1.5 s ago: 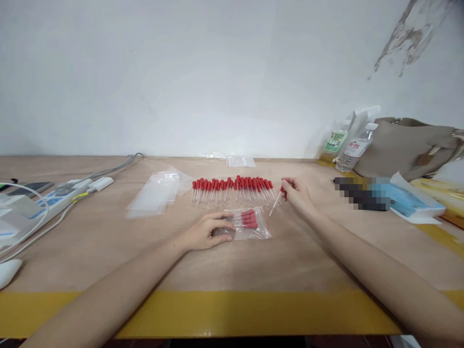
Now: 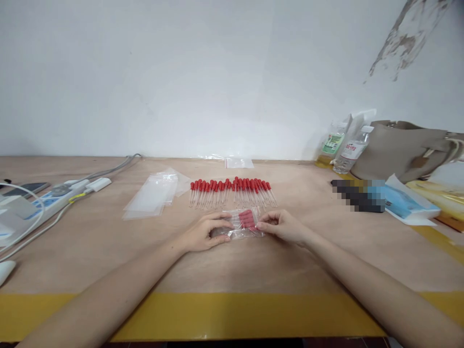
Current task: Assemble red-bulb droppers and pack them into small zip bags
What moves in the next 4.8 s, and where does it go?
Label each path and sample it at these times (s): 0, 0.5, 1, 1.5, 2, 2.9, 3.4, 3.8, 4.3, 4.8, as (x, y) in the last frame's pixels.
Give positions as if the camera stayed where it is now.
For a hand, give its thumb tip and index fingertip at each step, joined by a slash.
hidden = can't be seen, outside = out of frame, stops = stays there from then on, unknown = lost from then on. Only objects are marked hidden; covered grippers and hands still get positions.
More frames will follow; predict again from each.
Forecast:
small clear zip bag: (240, 224) (238, 226) (240, 226) (242, 231) (281, 181) (288, 190) stops
small clear zip bag: hidden hidden hidden hidden (161, 190) (188, 179) (241, 225) stops
red-bulb dropper: hidden hidden hidden hidden hidden hidden (268, 190) (273, 205) (259, 218) (246, 225)
left hand: (229, 240)/(235, 228) (228, 240)/(236, 225) (228, 241)/(235, 226) (228, 244)/(237, 227) (186, 192)/(183, 186) (192, 190)/(192, 181) (230, 238)/(237, 223) (230, 242)/(239, 224) (231, 233)/(239, 217) (235, 238)/(243, 219)
right hand: (257, 226)/(261, 229) (257, 228)/(264, 223) (259, 227)/(265, 224) (251, 221)/(259, 224) (291, 182)/(292, 180) (275, 193)/(273, 191) (266, 189)/(268, 188) (271, 202)/(283, 185) (268, 209)/(272, 208) (260, 226)/(260, 220)

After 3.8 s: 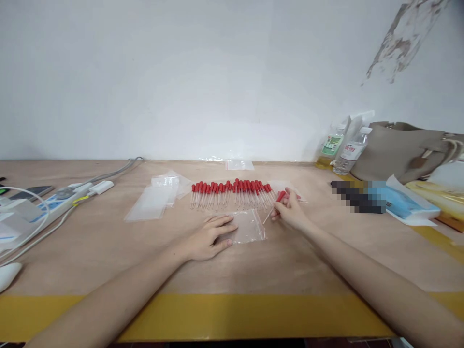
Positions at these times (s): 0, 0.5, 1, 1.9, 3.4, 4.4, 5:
red-bulb dropper: (274, 207) (260, 220) (248, 227) (246, 234) (247, 233) (247, 232) (246, 237)
red-bulb dropper: hidden hidden hidden hidden (263, 220) (247, 227) (246, 231)
left hand: (232, 243)/(240, 226) (233, 234)/(240, 218) (236, 239)/(244, 220) (229, 238)/(237, 228) (231, 241)/(239, 219) (231, 241)/(239, 222) (229, 234)/(238, 225)
right hand: (272, 204)/(283, 186) (269, 211)/(272, 209) (261, 227)/(261, 222) (267, 227)/(268, 224) (272, 215)/(274, 213) (261, 223)/(255, 226) (267, 191)/(270, 191)

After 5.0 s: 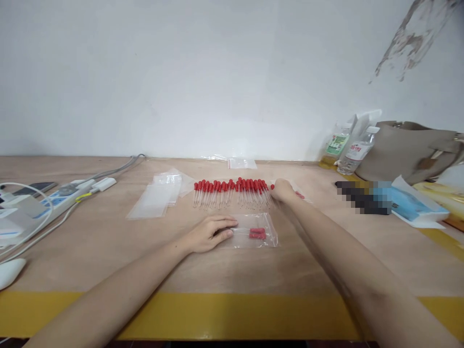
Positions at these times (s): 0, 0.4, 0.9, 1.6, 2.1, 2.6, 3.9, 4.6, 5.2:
red-bulb dropper: (274, 194) (284, 206) (269, 218) (251, 226) hidden hidden hidden hidden hidden
red-bulb dropper: hidden hidden hidden hidden hidden (274, 191) (257, 222) (249, 223) (250, 224)
red-bulb dropper: hidden hidden hidden hidden hidden hidden (277, 194) (279, 192) (285, 201)
left hand: (232, 233)/(241, 224) (232, 234)/(239, 220) (233, 235)/(240, 218) (233, 236)/(234, 224) (232, 236)/(234, 227) (232, 236)/(240, 225) (233, 235)/(241, 217) (232, 235)/(231, 226) (233, 235)/(233, 226)
right hand: (269, 190)/(273, 190) (286, 195)/(288, 190) (275, 214)/(279, 211) (271, 214)/(270, 211) (267, 193)/(270, 195) (267, 190)/(271, 189) (268, 221)/(267, 219) (277, 191)/(276, 189) (283, 194)/(292, 186)

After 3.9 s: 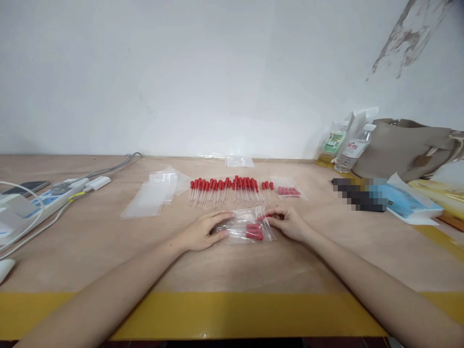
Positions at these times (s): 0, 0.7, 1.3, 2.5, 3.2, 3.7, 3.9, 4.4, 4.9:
small clear zip bag: (246, 225) (245, 224) (245, 227) (244, 225) (245, 225) (248, 226) (265, 201) (285, 187) (285, 184)
small clear zip bag: hidden hidden hidden hidden hidden hidden hidden (149, 195) (187, 209)
red-bulb dropper: (273, 192) (275, 190) (281, 199) (248, 219) (244, 218) hidden hidden hidden hidden
left hand: (228, 233)/(237, 215) (228, 233)/(227, 225) (228, 234)/(228, 225) (229, 233)/(234, 215) (229, 234)/(235, 217) (228, 234)/(235, 216) (221, 218)/(223, 203) (165, 197)/(148, 195) unknown
right hand: (264, 219)/(262, 218) (273, 189)/(273, 187) (280, 192)/(288, 184) (260, 218)/(263, 215) (259, 215)/(261, 216) (259, 211)/(262, 215) (280, 188)/(280, 191) (287, 189)/(295, 189) (269, 189)/(269, 189)

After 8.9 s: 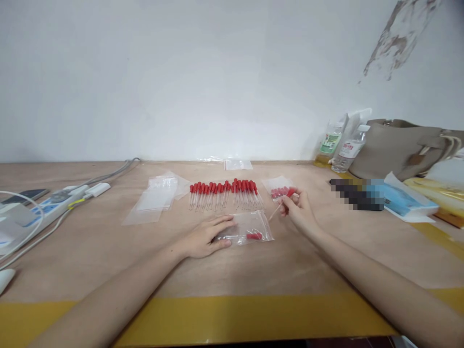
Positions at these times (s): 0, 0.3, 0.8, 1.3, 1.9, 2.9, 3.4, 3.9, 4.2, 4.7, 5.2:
red-bulb dropper: (281, 204) (266, 215) (250, 227) (247, 226) (247, 227) hidden hidden hidden hidden hidden hidden
red-bulb dropper: hidden hidden hidden (255, 192) (274, 191) (259, 223) (245, 228) hidden hidden hidden hidden
red-bulb dropper: hidden hidden hidden hidden hidden hidden hidden (261, 191) (280, 203) (257, 221) (243, 224)
left hand: (230, 244)/(237, 223) (229, 244)/(235, 220) (231, 243)/(234, 225) (230, 242)/(225, 236) (229, 242)/(237, 231) (231, 242)/(238, 220) (230, 242)/(237, 227) (229, 243)/(237, 228) (229, 242)/(237, 227) (231, 243)/(238, 220) (230, 243)/(237, 223)
right hand: (281, 195)/(290, 191) (271, 209)/(278, 208) (263, 228)/(258, 223) (253, 189)/(256, 191) (272, 181)/(276, 180) (266, 225)/(262, 220) (266, 200)/(266, 198) (261, 192)/(261, 187) (277, 200)/(285, 187) (265, 222)/(264, 218) (266, 205)/(264, 204)

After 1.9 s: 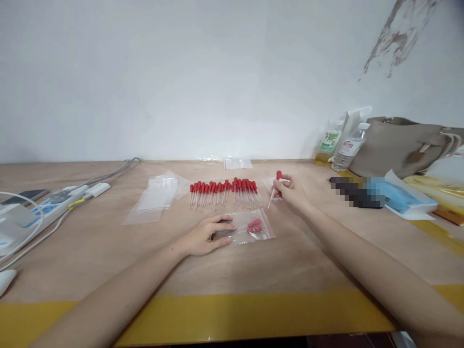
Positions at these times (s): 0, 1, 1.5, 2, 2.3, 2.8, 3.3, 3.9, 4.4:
red-bulb dropper: (274, 189) (259, 221) (246, 227) hidden hidden hidden hidden hidden hidden
red-bulb dropper: hidden hidden hidden (261, 190) (280, 202) (258, 220) (243, 222) stops
red-bulb dropper: hidden hidden hidden hidden (259, 200) (259, 200) (259, 200) (272, 194) (267, 209)
left hand: (229, 241)/(237, 230) (231, 241)/(238, 219) (230, 241)/(238, 226) (230, 241)/(238, 227) (230, 241)/(237, 226) (231, 241)/(238, 219) (230, 241)/(237, 222) stops
right hand: (272, 180)/(276, 178) (266, 223)/(262, 219) (266, 198)/(266, 197) (261, 191)/(261, 186) (277, 199)/(285, 185) (265, 220)/(264, 217) (266, 204)/(264, 203) (267, 194)/(270, 182) (271, 204)/(277, 199)

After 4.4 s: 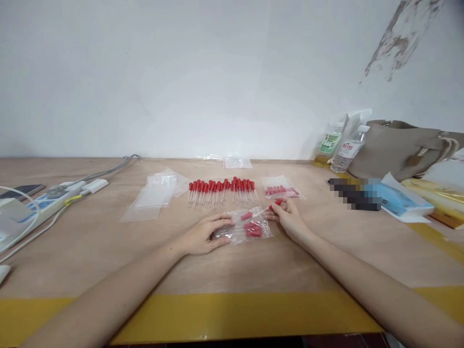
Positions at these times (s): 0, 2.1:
left hand: (229, 241)/(237, 223) (163, 200)/(151, 200)

